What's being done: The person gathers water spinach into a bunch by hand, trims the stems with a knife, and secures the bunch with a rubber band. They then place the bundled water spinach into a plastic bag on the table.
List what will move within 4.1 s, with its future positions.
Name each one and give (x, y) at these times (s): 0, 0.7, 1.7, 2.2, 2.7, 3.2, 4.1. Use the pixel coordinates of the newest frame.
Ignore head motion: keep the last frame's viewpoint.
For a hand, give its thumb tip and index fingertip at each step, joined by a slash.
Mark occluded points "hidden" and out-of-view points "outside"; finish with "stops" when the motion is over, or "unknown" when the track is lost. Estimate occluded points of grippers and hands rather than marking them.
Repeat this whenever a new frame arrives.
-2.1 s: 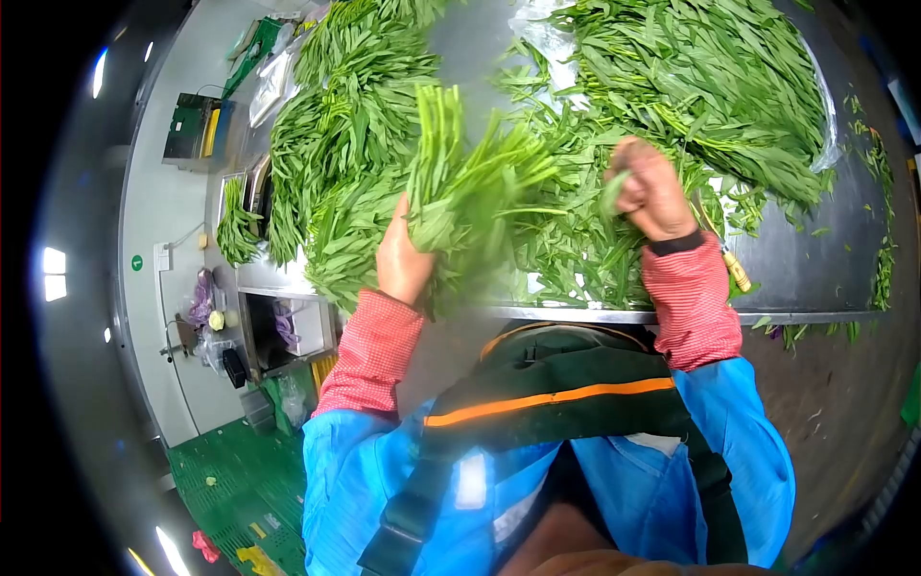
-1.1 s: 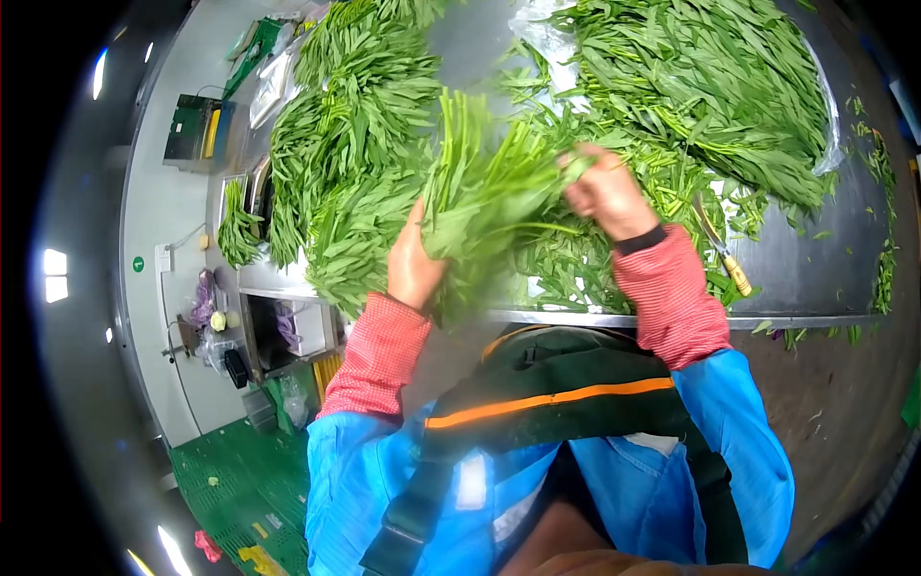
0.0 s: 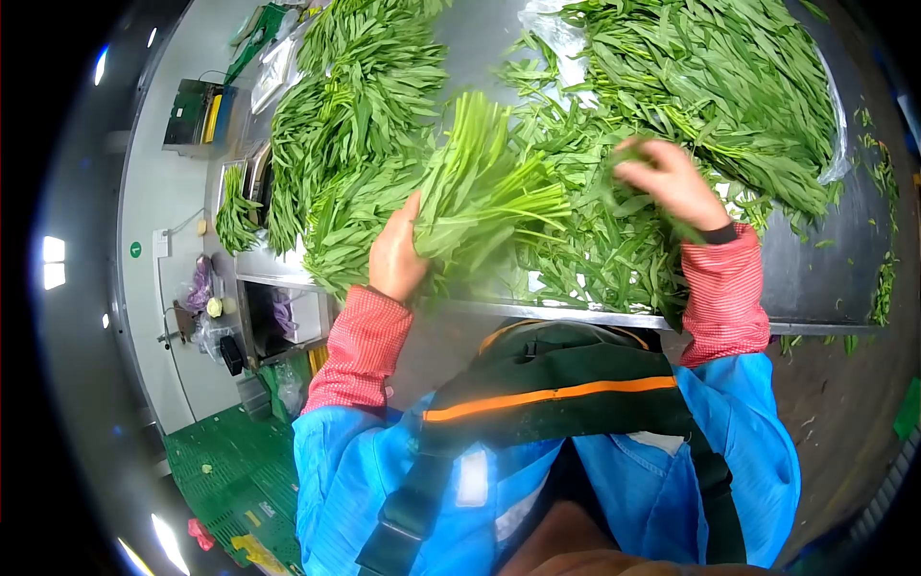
bunch of water spinach: (472, 199) (476, 209) (485, 192) (474, 200) (476, 200) (470, 218) (468, 220)
left hand: (426, 247)/(418, 191) (411, 248)/(424, 200) (429, 238)/(440, 186) (441, 248)/(419, 193) (450, 248)/(430, 194) (451, 265)/(448, 226) (452, 268)/(457, 223)
right hand: (617, 165)/(611, 149) (615, 153)/(608, 155) (512, 213)/(550, 196) (571, 173)/(574, 163) (557, 185)/(560, 170) (713, 133)/(685, 121) (648, 110)/(640, 141)

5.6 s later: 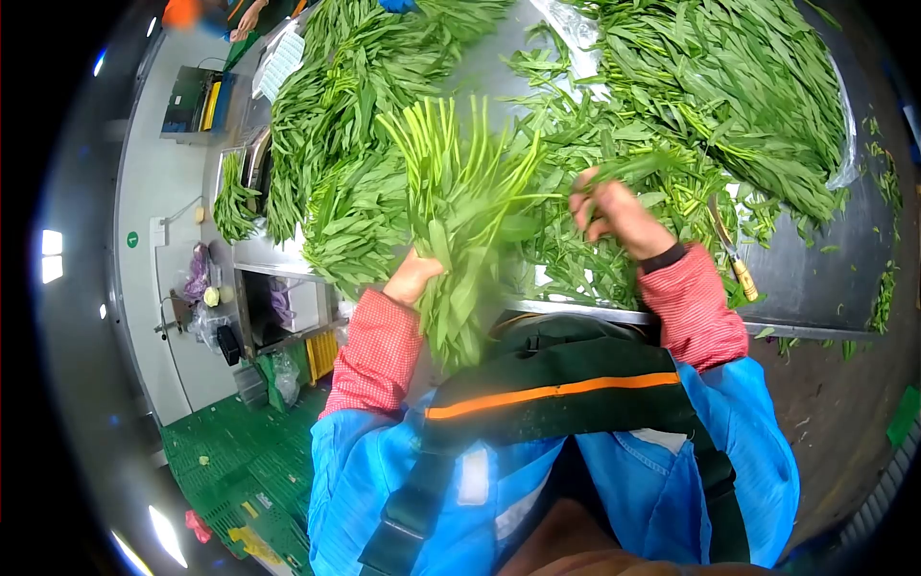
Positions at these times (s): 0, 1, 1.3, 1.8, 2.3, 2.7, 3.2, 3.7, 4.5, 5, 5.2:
bunch of water spinach: (460, 223) (438, 228) (460, 231) (503, 227) (465, 189) (475, 198) (474, 208) (474, 211) (482, 205) (473, 207) (482, 206)
left hand: (455, 262)/(459, 233) (446, 276)/(455, 255) (446, 277)/(457, 247) (435, 258)/(447, 217) (406, 206)/(440, 160) (416, 212)/(456, 172) (404, 228)/(436, 183) (417, 232)/(451, 183) (427, 235)/(448, 184) (409, 236)/(426, 185) (419, 228)/(439, 177)
right hand: (594, 176)/(579, 192) (563, 161)/(573, 173) (572, 137)/(575, 133) (608, 119)/(603, 119) (542, 131)/(547, 122) (538, 159)/(529, 152) (637, 135)/(640, 127) (514, 206)/(509, 193) (525, 199)/(541, 178) (633, 149)/(634, 127) (560, 191)/(585, 171)

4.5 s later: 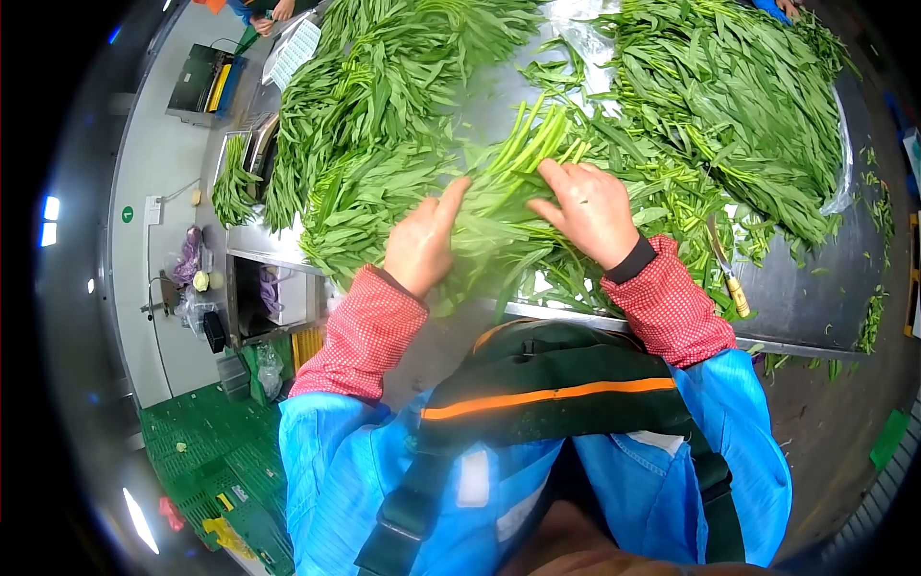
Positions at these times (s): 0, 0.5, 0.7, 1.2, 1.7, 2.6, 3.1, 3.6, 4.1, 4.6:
bunch of water spinach: (497, 204) (485, 207) (495, 206) (488, 214) (491, 212) (486, 217) (491, 226) (511, 238) (474, 231) (454, 235)
left hand: (438, 230)/(464, 181) (419, 230)/(442, 181) (431, 223)/(457, 174) (422, 242)/(444, 184) (427, 238)/(449, 187) (427, 249)/(441, 193) (447, 263)/(443, 202) (464, 270)/(465, 209) (449, 275)/(455, 230) (451, 272)/(467, 254)
right hand: (540, 202)/(557, 183) (644, 163)/(645, 143) (574, 196)/(598, 180) (628, 162)/(620, 157) (637, 138)/(623, 145) (656, 128)/(647, 128) (617, 134)/(614, 131) (631, 109)/(618, 113) (677, 122)/(660, 133) (581, 221)/(579, 208)

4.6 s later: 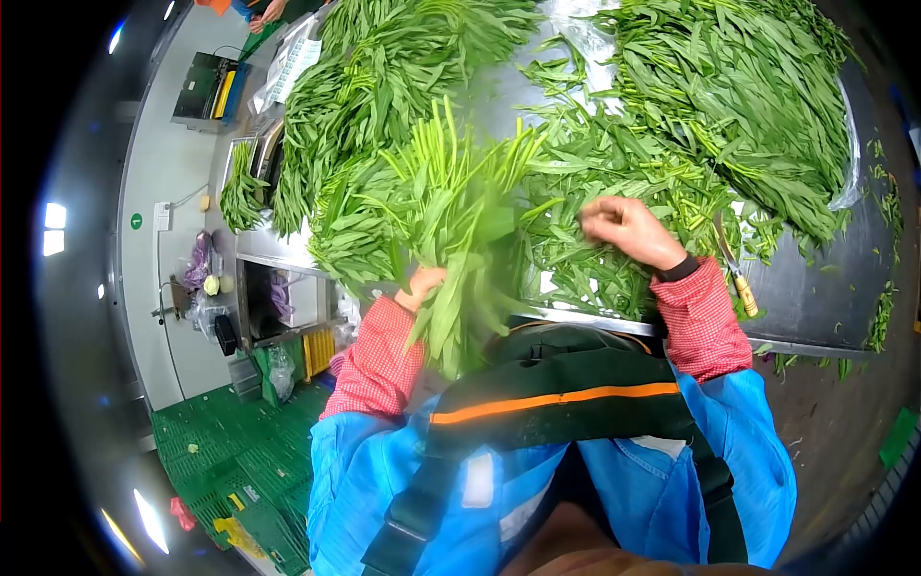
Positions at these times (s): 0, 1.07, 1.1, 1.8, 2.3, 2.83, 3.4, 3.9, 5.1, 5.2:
bunch of water spinach: (458, 238) (508, 261) (508, 261) (510, 261) (508, 262) (508, 265) (511, 254) (525, 249) (575, 249) (573, 249)
left hand: (455, 275)/(471, 257) (486, 312)/(499, 262) (485, 312)/(499, 261) (489, 305)/(500, 272) (481, 305)/(495, 271) (492, 302)/(505, 265) (487, 299)/(499, 263) (496, 304)/(511, 259) (531, 302)/(529, 234) (526, 300)/(534, 231)
right hand: (582, 223)/(582, 209) (594, 133)/(596, 129) (604, 126)/(606, 122) (564, 171)/(571, 162) (605, 146)/(608, 141) (525, 211)/(524, 193) (676, 118)/(668, 110) (564, 175)/(577, 137) (622, 149)/(550, 157) (622, 149)/(551, 154)

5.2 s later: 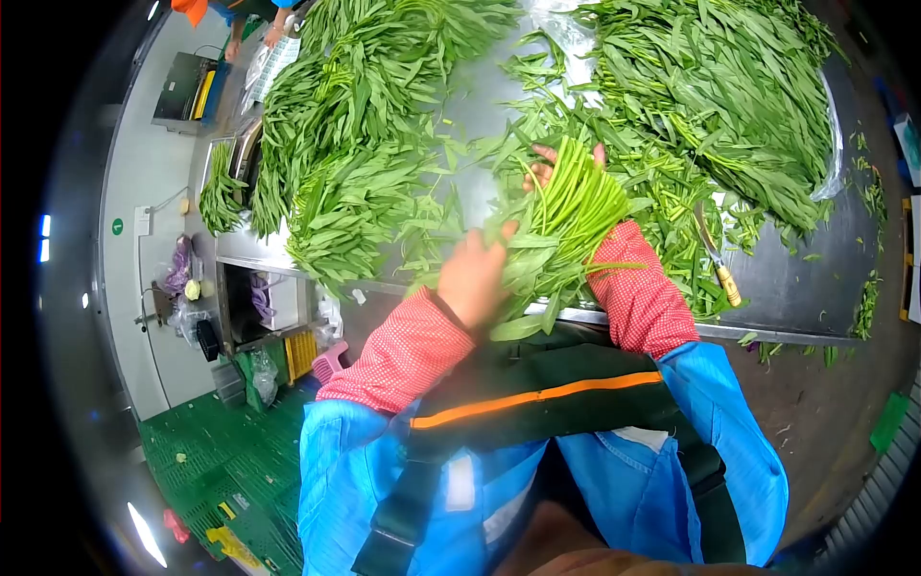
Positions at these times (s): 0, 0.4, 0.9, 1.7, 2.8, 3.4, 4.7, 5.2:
bunch of water spinach: (553, 242) (552, 242) (549, 242) (528, 205) (377, 116) (264, 167) (338, 205) (338, 205)
left hand: (507, 293)/(513, 223) (509, 297)/(515, 225) (535, 245)/(481, 167) (542, 221)/(506, 164) (410, 205)/(336, 127) (286, 210)/(246, 161) (279, 199)/(261, 178) (494, 232)/(503, 205)
right hand: (602, 141)/(529, 147) (599, 144)/(541, 153) (592, 145)/(545, 156) (567, 129)/(509, 144) (349, 99)/(338, 36) (213, 215)/(211, 157) (397, 191)/(405, 168) (711, 147)/(712, 141)

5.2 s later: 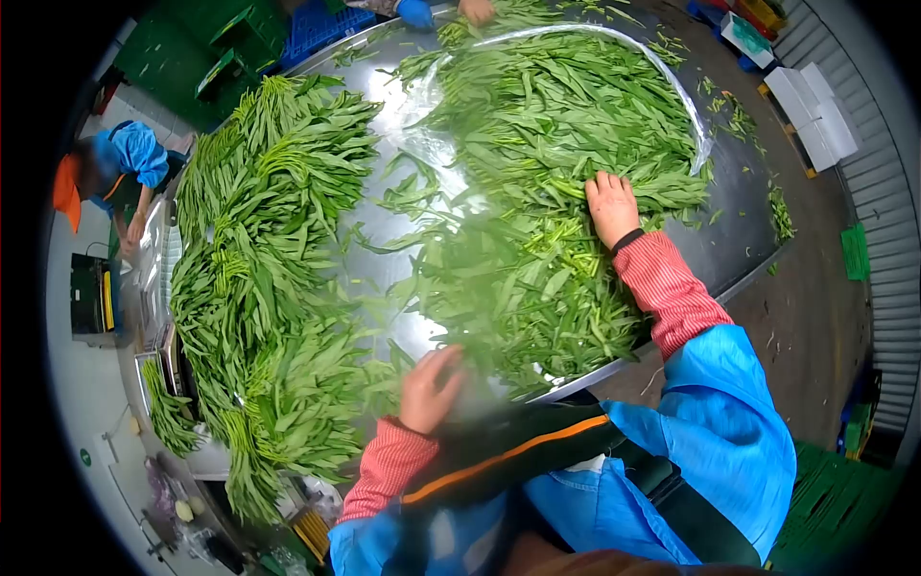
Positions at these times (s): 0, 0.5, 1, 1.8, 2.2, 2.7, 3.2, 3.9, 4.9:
bunch of water spinach: (568, 187) (596, 172) (518, 251) (464, 294) (447, 307) (483, 297) (495, 292) (484, 263) (465, 294)
wooden-handled knife: (647, 282) (647, 282) (647, 282) (644, 277) (643, 269) (641, 259) (666, 266) stops
left hand: (459, 374)/(456, 348) (546, 338)/(538, 302) (539, 252)/(539, 239) (510, 290)/(498, 274) (515, 290)/(502, 277) (486, 248)/(474, 232) (494, 239)/(484, 215) (475, 322)/(419, 261) (470, 347)/(428, 309)
right hand: (597, 195)/(596, 189) (631, 191)/(636, 164) (553, 292)/(560, 229) (645, 282)/(641, 273) (555, 288)/(555, 289) (640, 287)/(652, 259) (483, 297)/(475, 237) (516, 292)/(513, 279) (531, 259)/(552, 236)

